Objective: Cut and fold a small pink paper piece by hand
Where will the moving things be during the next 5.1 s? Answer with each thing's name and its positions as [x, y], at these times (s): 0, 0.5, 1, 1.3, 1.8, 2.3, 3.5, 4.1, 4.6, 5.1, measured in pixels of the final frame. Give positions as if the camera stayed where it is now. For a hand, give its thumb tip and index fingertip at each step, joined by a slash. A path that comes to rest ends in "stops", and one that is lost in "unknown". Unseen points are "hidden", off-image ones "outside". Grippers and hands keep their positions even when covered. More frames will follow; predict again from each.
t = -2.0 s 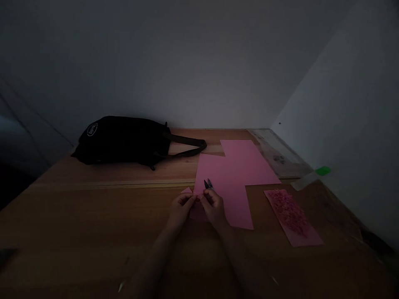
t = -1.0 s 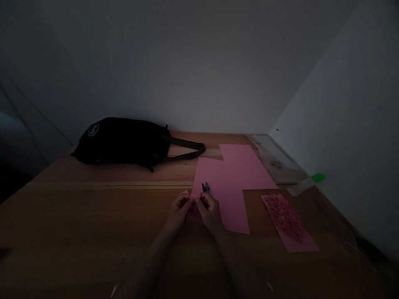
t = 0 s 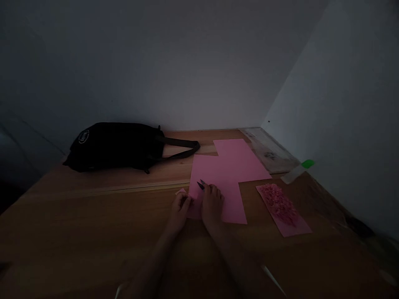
blue thread snips: [204, 185] [205, 185] [215, 185] [217, 174] stops
large pink paper sheet: [215, 186] [215, 186] [215, 186] [215, 186] [215, 186] [215, 186] [218, 185] [215, 181] [212, 179] [213, 177]
left hand: [191, 196]/[191, 201] [181, 199]/[181, 196] [191, 203]/[190, 205] [191, 202]/[191, 205] [173, 196]/[173, 196] stops
right hand: [207, 192]/[204, 186] [203, 192]/[199, 188] [206, 193]/[204, 189] [204, 193]/[209, 184] [187, 210]/[184, 192] [186, 217]/[184, 211] [196, 199]/[191, 191] [194, 199]/[189, 190] [191, 199]/[187, 195] [190, 200]/[189, 196]

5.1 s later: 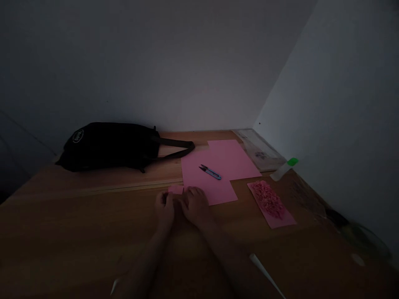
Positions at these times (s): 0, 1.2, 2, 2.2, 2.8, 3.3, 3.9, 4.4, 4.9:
left hand: [170, 194]/[170, 194] [172, 193]/[173, 193] [181, 194]/[182, 193] [183, 195]/[184, 194] stops

